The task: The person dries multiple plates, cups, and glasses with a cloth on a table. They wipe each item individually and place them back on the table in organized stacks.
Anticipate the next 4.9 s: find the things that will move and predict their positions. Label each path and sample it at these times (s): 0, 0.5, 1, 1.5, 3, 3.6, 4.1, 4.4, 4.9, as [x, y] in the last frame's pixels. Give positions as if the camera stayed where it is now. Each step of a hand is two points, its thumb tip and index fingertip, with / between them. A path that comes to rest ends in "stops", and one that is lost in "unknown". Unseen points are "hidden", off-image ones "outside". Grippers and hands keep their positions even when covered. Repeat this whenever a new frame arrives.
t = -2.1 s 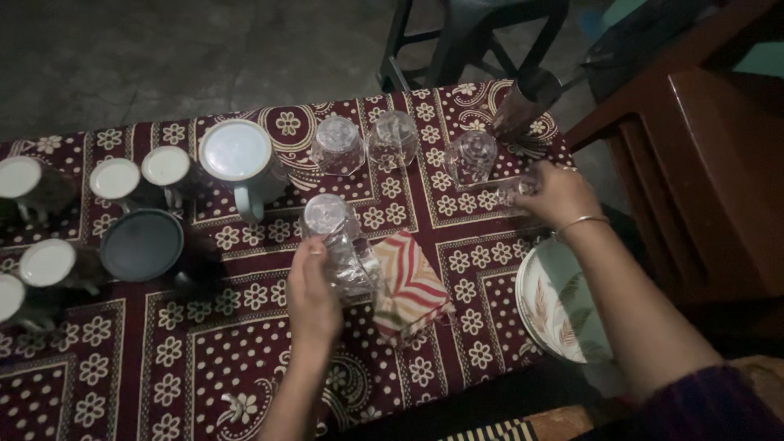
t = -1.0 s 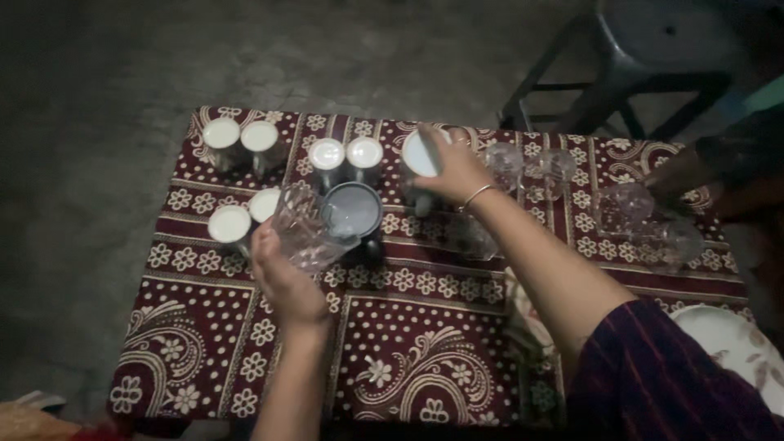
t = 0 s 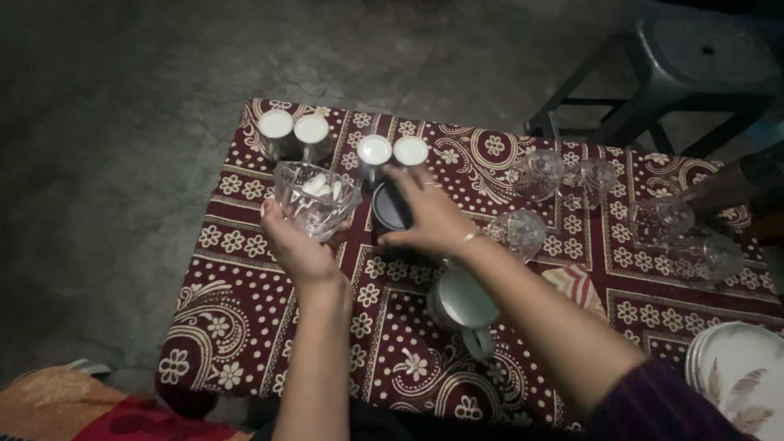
wide clear cut-glass tumbler: [315, 201] [332, 196] [381, 202] [429, 193] [452, 224] [429, 205] [429, 207] [430, 215] [430, 215]
wide clear cut-glass tumbler: [517, 234] [517, 234] [477, 182] [473, 157] [478, 184] [477, 187] stops
large black mug: [394, 211] [377, 278] stops
left hand: [265, 205]/[291, 181] [286, 198]/[320, 184] [341, 187]/[367, 182] [445, 195]/[401, 178] [485, 235]/[481, 226] [460, 221]/[449, 200] [433, 224]/[407, 194] [435, 264]/[413, 211] [553, 328]/[551, 283]
right hand: [378, 245]/[383, 162] [404, 252]/[426, 195] [470, 196]/[485, 155] [469, 208]/[459, 201] [477, 206]/[470, 165] [477, 209]/[498, 160] [491, 221]/[509, 190] [506, 297]/[497, 268] [722, 346]/[739, 310]

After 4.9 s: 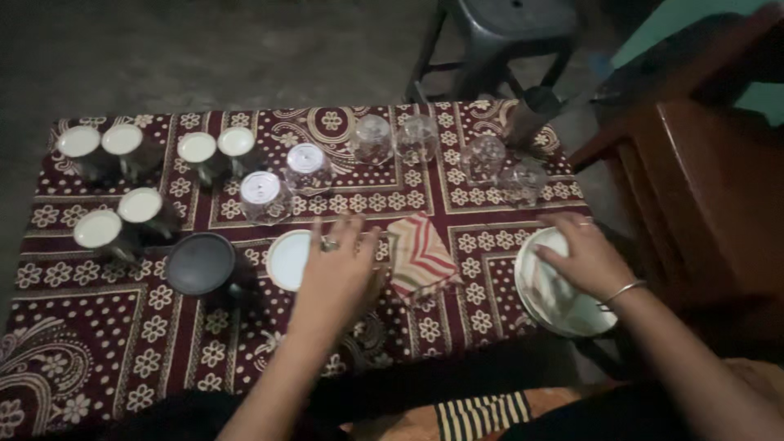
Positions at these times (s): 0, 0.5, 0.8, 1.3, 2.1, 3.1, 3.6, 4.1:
red and cream striped cloth: [420, 257] [420, 257] [420, 257] [420, 257] [425, 252] [416, 238] [452, 227] [454, 239]
white leaf-patterned plate: [567, 282] [555, 274] [557, 278] [570, 268] [378, 266] [432, 258] stops
left hand: [382, 267]/[372, 228] [458, 304]/[447, 265] [474, 296]/[461, 262] [468, 308]/[456, 269] [331, 280]/[319, 261] [386, 280]/[386, 262] [385, 280]/[384, 260] [380, 281]/[376, 261]
right hand: [535, 250]/[546, 218] [587, 267]/[598, 255] [592, 266]/[600, 258] [613, 251]/[612, 243] [427, 253]/[423, 245] [387, 260]/[399, 216] [410, 245]/[419, 212] [419, 269]/[428, 227]

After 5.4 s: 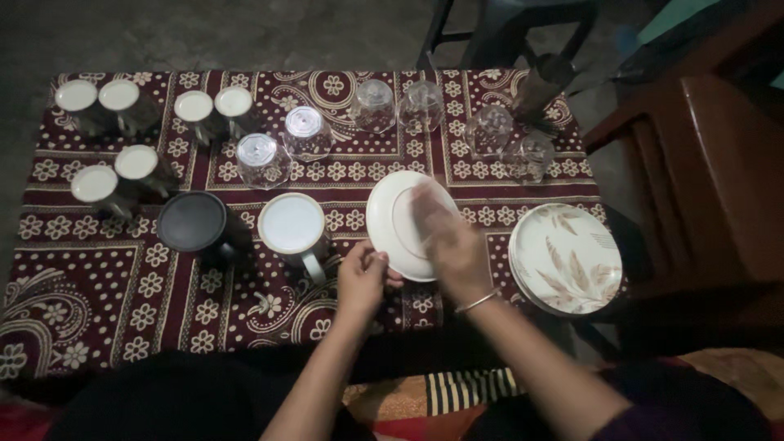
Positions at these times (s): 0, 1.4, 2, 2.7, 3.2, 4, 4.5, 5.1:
large white mug: [295, 232] [295, 232] [295, 232] [295, 232] [307, 232] [424, 183] [415, 170] [461, 175]
red and cream striped cloth: [431, 214] [436, 201] [516, 233] [494, 240] [457, 257] [465, 223] [448, 200] [584, 228]
white leaf-patterned plate: [413, 225] [407, 225] [385, 186] [400, 188] [400, 188] [400, 188] [400, 188] [407, 192]
left hand: [383, 256]/[386, 249] [400, 269]/[396, 249] [397, 236]/[397, 232] [357, 235]/[342, 190] [337, 256]/[287, 192] [364, 218]/[339, 195] [343, 203]/[331, 194] [366, 207]/[361, 193]
right hand: [430, 226]/[426, 214] [436, 206]/[420, 180] [528, 218]/[515, 195] [506, 226]/[493, 207] [468, 241]/[457, 220] [450, 190]/[444, 171] [436, 172]/[432, 166] [576, 189]/[571, 191]

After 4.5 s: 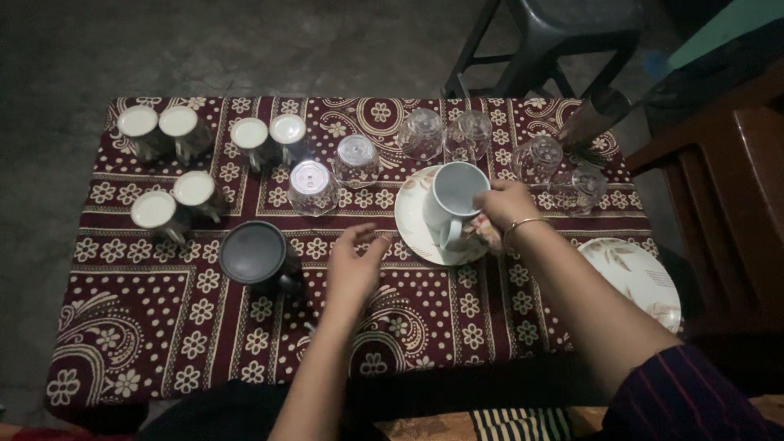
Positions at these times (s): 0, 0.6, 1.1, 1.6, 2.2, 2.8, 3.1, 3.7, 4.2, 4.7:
large white mug: [456, 200] [507, 209] stops
large black mug: [260, 257] [260, 257] [260, 257] [260, 257] [259, 262] [214, 265] stops
red and cream striped cloth: [489, 230] [637, 266] [660, 301] [686, 296] [535, 299] [399, 228] [374, 259] [371, 273] [375, 234] [387, 245]
white leaf-patterned plate: [439, 218] [448, 223] [485, 228] stops
white leaf-patterned plate: [632, 287] [632, 287] [607, 301] [625, 297] [456, 292] [353, 270] [366, 259] stops
left hand: [387, 235]/[373, 224] [405, 236]/[399, 221] [436, 244]/[430, 224] [369, 247]/[360, 235] [291, 280]/[227, 227] [320, 265]/[308, 245] [318, 267]/[313, 259] [320, 262]/[317, 246] [325, 268]/[319, 241] [315, 276]/[317, 234]
right hand: [477, 202]/[472, 196] [628, 225]/[621, 226] [642, 286]/[652, 280] [676, 270]/[672, 270] [523, 256]/[521, 265] [382, 235]/[396, 208] [346, 304]/[333, 271] [353, 311]/[331, 275] [346, 251]/[356, 205] [357, 260]/[370, 219]

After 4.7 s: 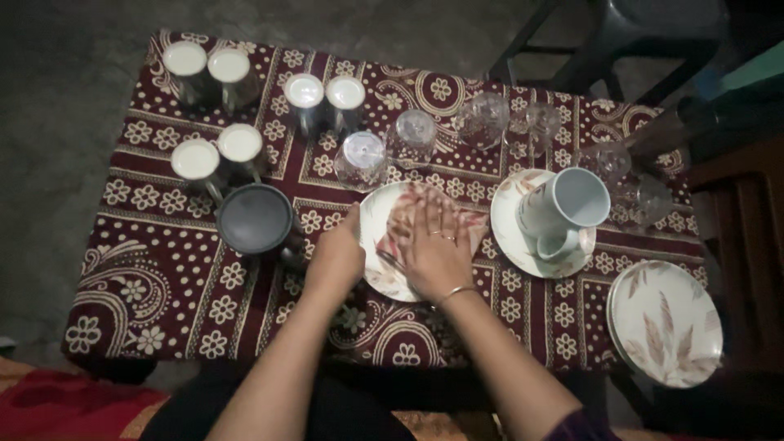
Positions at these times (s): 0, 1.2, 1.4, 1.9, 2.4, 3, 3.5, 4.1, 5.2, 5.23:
red and cream striped cloth: [431, 225] [488, 183] [395, 219] [425, 221] [397, 219] [488, 245] [504, 256] [403, 198] [420, 199] [429, 191]
white leaf-patterned plate: [414, 241] [417, 225] [415, 224] [399, 224] [430, 228] [439, 245] [408, 255] [420, 282] [409, 249] [413, 245]
left hand: [351, 247]/[356, 202] [388, 247]/[390, 232] [377, 253]/[381, 231] [375, 274]/[379, 233] [366, 275]/[378, 259] [370, 278]/[384, 245] [359, 241]/[370, 230] [380, 233]/[388, 228] [388, 223]/[391, 204] [387, 222]/[391, 200]
right hand: [397, 237]/[416, 195] [491, 184]/[467, 206] [364, 247]/[353, 217] [436, 203]/[436, 176] [370, 223]/[381, 209] [516, 203]/[498, 211] [539, 207]/[515, 213] [410, 151]/[400, 177] [445, 144]/[429, 160] [454, 143]/[436, 160]

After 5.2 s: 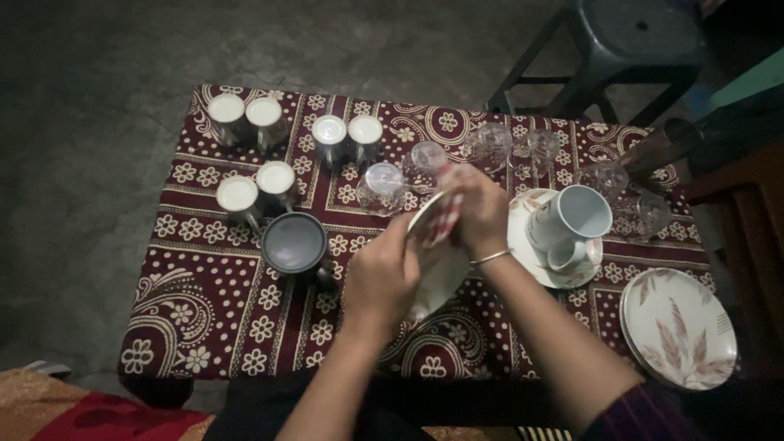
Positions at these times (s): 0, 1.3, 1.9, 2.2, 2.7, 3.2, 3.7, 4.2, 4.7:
red and cream striped cloth: [443, 213] [475, 226] [451, 212] [466, 253] [426, 246] [464, 248] [440, 214] [448, 258] [437, 230]
white leaf-patterned plate: [432, 260] [439, 241] [430, 236] [422, 219] [446, 279] [428, 252] [442, 254] [436, 214] [443, 278]
left hand: [409, 240]/[412, 221] [403, 230]/[405, 218] [396, 219]/[395, 225] [384, 212]/[381, 209] [416, 248]/[413, 248] [397, 220]/[401, 217] [405, 224]/[407, 223] [394, 206]/[396, 214] [427, 226]/[417, 236]
right hand: [464, 170]/[448, 185] [460, 201]/[457, 199] [436, 186]/[439, 177] [456, 214]/[455, 218] [419, 248]/[423, 228] [451, 214]/[455, 208] [420, 218]/[445, 196] [473, 208]/[455, 232] [422, 213]/[439, 201]

